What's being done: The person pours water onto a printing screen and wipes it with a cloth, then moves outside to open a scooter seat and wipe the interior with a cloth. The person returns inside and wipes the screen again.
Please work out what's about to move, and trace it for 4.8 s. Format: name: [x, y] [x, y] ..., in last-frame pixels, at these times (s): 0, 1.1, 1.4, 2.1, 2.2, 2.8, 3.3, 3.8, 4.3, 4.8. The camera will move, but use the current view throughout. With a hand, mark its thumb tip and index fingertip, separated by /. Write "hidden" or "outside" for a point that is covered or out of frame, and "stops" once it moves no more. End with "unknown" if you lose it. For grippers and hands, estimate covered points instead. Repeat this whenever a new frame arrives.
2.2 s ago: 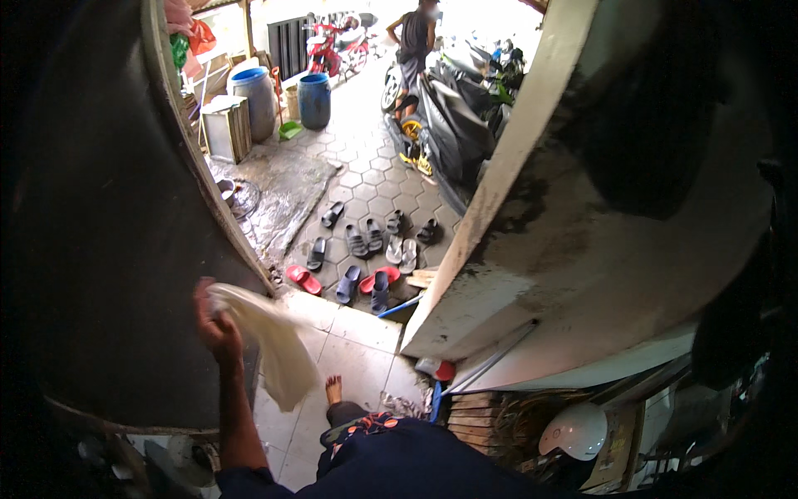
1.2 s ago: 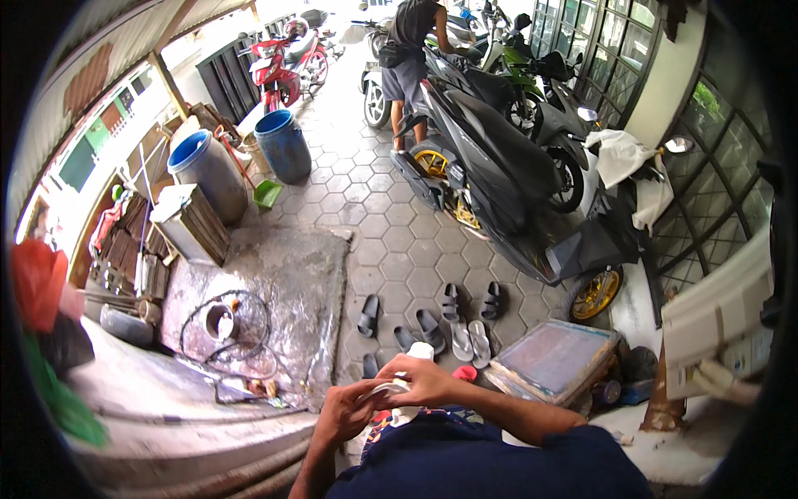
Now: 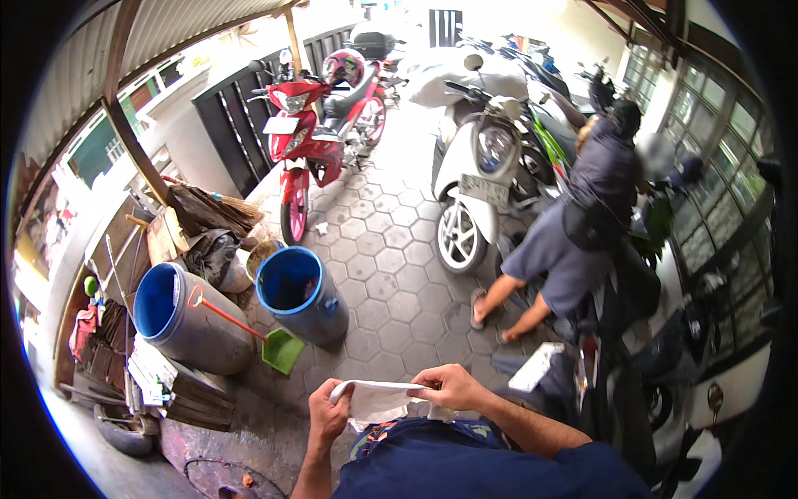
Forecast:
white cloth: [380, 400] [383, 102] [385, 66] [398, 63] [402, 65] [420, 71] [424, 95] [446, 63] [473, 27] [489, 72]
keys with brown fob: hidden [409, 71] [425, 55] [454, 58] [455, 59] [460, 65] [456, 65] [466, 43] [487, 57] [518, 84]
left hand: [352, 384]/[349, 392] [377, 98]/[379, 98] [380, 57]/[380, 58] [396, 54]/[397, 54] [402, 57]/[403, 58] [423, 66]/[424, 68] [431, 90]/[429, 93] [449, 59]/[447, 60] [474, 45]/[474, 46] [491, 73]/[489, 73]
right hand: [411, 393]/[413, 389] [413, 63]/[411, 62] [426, 47]/[426, 47] [457, 53]/[460, 54] [455, 57]/[460, 59] [458, 64]/[463, 65] [454, 65]/[461, 66] [467, 42]/[474, 45] [488, 56]/[491, 59] [525, 86]/[525, 86]

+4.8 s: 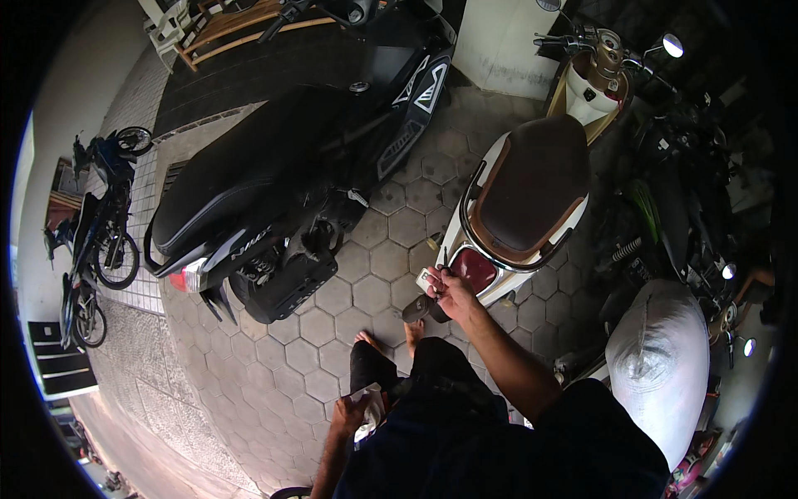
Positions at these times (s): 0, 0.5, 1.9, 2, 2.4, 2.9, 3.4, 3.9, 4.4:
white cloth: [369, 409] [291, 334] [304, 330] [305, 327] [317, 281] [398, 155] [538, 62] [569, 47] [524, 44]
keys with brown fob: [426, 297] [438, 255] [462, 225] [461, 224] [449, 199] hidden hidden hidden hidden
brown scooter seat: [534, 183] [534, 183] [534, 183] [534, 183] [534, 183] [534, 188] [604, 74] [620, 45] [622, 42]
round silver fuel cap: hidden hidden hidden hidden hidden hidden [547, 172] [547, 172] [525, 201]
left hand: [368, 400]/[362, 405] [329, 350]/[330, 354] [311, 322]/[307, 331] [312, 317]/[309, 327] [326, 283]/[322, 283] [415, 152]/[414, 158] [556, 67]/[557, 58] [588, 17]/[583, 15] [560, 11]/[558, 9]
right hand: [445, 269]/[440, 268] [462, 238]/[461, 243] [479, 225]/[481, 247] [481, 229]/[478, 240] [446, 214]/[439, 220] [516, 256]/[507, 276] [644, 58]/[668, 84] [558, 195]/[559, 210] [514, 191]/[524, 205]

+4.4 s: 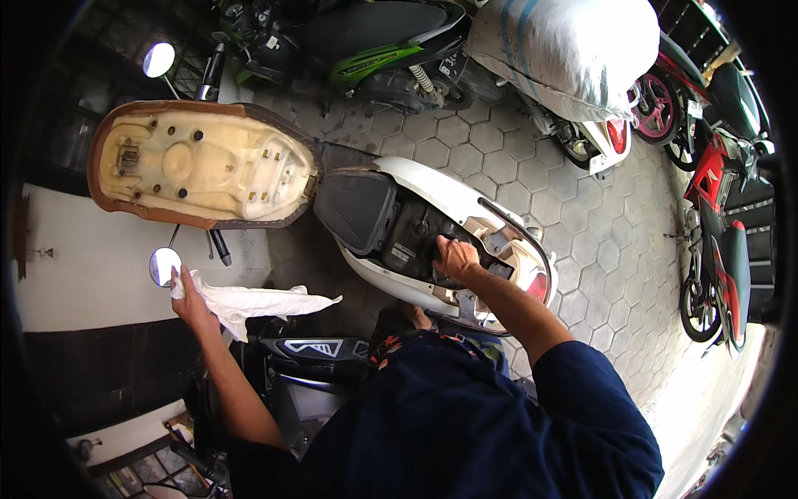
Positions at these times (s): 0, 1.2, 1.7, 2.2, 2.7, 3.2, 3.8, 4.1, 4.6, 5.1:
white cloth: [256, 303] [240, 218] [286, 190] [422, 204] [559, 233] [463, 288] [466, 302] [467, 296] [460, 299] [461, 304]
round silver fuel cap: [441, 248] [380, 207] [383, 210] [386, 213] stops
left hand: [182, 267]/[176, 263] [193, 208]/[207, 197] [207, 179]/[212, 172] [282, 158]/[305, 130] [517, 351]/[516, 308] [451, 331]/[451, 317] [441, 330]/[446, 318] [445, 328]/[454, 312] [441, 326]/[446, 317] [445, 326]/[453, 316]
right hand: [435, 264]/[445, 248] [364, 230]/[371, 196] [329, 149]/[311, 174] [515, 119]/[437, 143] [560, 206]/[549, 180] [470, 258]/[464, 242] [457, 272]/[460, 264] [454, 265]/[462, 256] [452, 255]/[462, 256] [453, 271]/[457, 263]

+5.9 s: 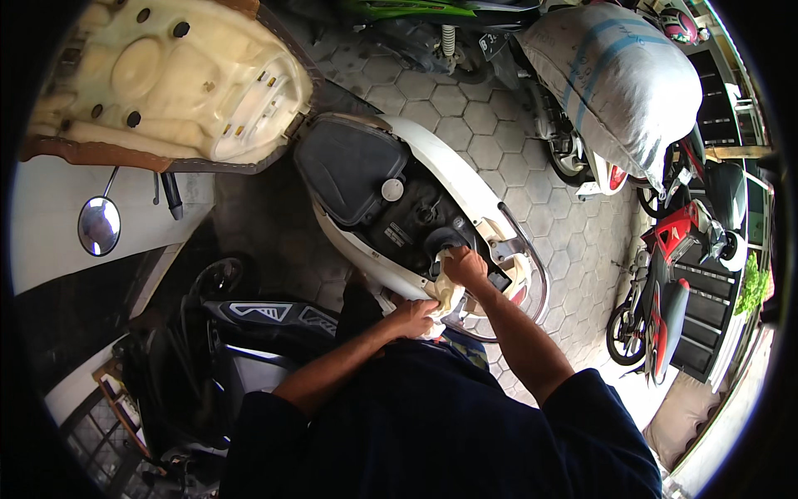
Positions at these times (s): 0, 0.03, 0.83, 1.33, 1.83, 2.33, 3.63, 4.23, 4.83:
white cloth: [445, 294] [444, 295] [449, 291] [445, 290] [447, 290] [449, 289] [437, 283] [428, 296] [429, 295]
left hand: [430, 319]/[435, 310] [429, 318]/[434, 309] [436, 310]/[439, 300] [435, 310]/[439, 298] [439, 311]/[444, 300] [444, 309]/[446, 300] [437, 293]/[431, 271] [375, 249]/[355, 220] unknown
right hand: [448, 258]/[449, 252] [447, 257]/[448, 251] [444, 252]/[449, 248] [445, 260]/[443, 249] [446, 263]/[443, 249] [450, 258]/[447, 252] [443, 252]/[446, 255] [424, 261]/[442, 261] [435, 259]/[436, 266]

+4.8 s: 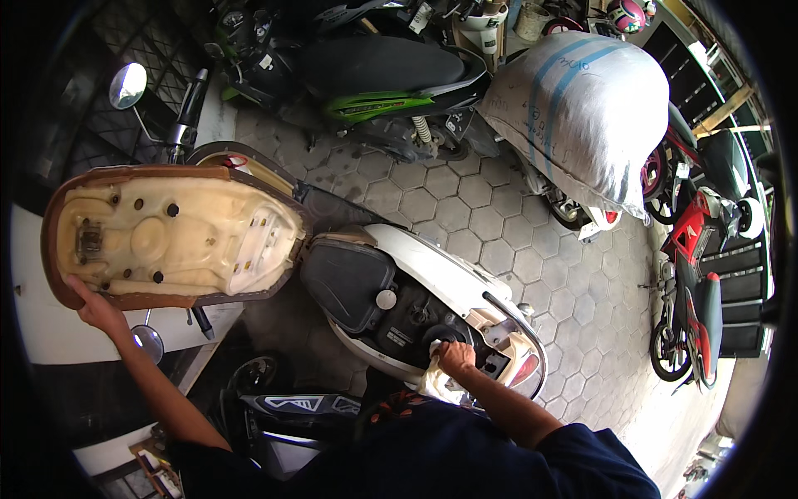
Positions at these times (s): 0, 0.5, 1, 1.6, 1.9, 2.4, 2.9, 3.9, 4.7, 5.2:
white cloth: [440, 380] [440, 380] [441, 381] [441, 381] [442, 376] [443, 375] [438, 380] [433, 386] [364, 392] [262, 367]
brown scooter seat: [175, 237] [177, 245] [176, 246] [174, 237] [173, 217] [174, 222] [174, 232] stops
round silver fuel cap: [387, 299] [387, 299] [387, 299] [387, 299] [387, 299] [387, 299] [387, 299] [387, 299] [376, 317] [430, 340]
left hand: [73, 272]/[84, 271] [75, 283]/[86, 283] [74, 288]/[83, 286] [69, 274]/[79, 276] [72, 262]/[78, 264] [71, 263]/[75, 266] [173, 312]/[151, 320] [428, 391]/[427, 385] [331, 395]/[328, 378] [264, 377]/[260, 366]
right hand: [439, 348]/[444, 353] [437, 348]/[441, 355] [439, 347]/[444, 353] [442, 344]/[448, 353] [443, 338]/[449, 348] [445, 339]/[451, 350] [456, 361]/[454, 357] [437, 353]/[437, 357] [385, 338]/[386, 316] [433, 349]/[444, 324]

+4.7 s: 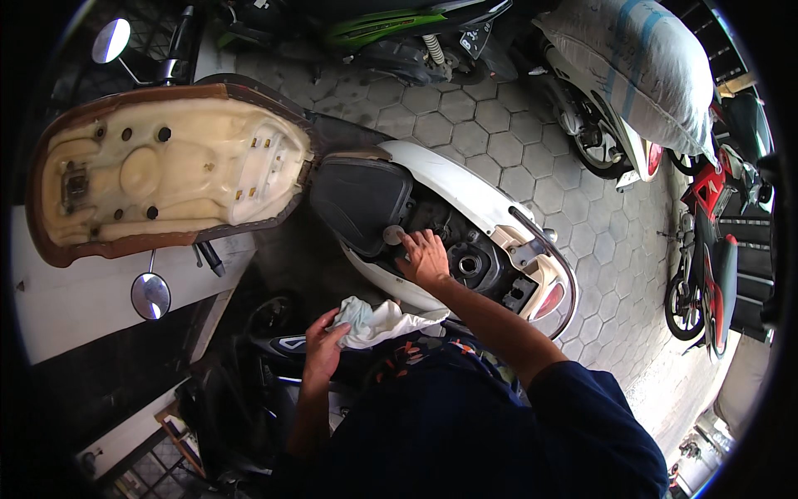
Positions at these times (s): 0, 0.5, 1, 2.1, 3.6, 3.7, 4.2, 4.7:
white cloth: [380, 322] [273, 303] [301, 304] [295, 304] [266, 305] [259, 308] [199, 333] [213, 335]
brown scooter seat: [168, 170] [168, 170] [168, 170] [168, 170] [168, 170] [168, 170] [159, 179] [428, 246]
round silver fuel cap: [393, 235] [461, 262] [471, 262] [472, 264] [488, 258] [477, 258] hidden hidden
left hand: [345, 326]/[342, 308] [275, 314]/[271, 303] [280, 305]/[277, 294] [279, 308]/[277, 297] [249, 324]/[241, 299] [240, 326]/[231, 301] [171, 376]/[154, 345] [162, 358]/[154, 326]
right hand: [403, 261]/[403, 236] [455, 273]/[467, 245] [475, 277]/[469, 253] [465, 271]/[486, 261] [484, 248]/[486, 270] [471, 241]/[473, 270] [31, 242]/[40, 169] [535, 338]/[534, 315]

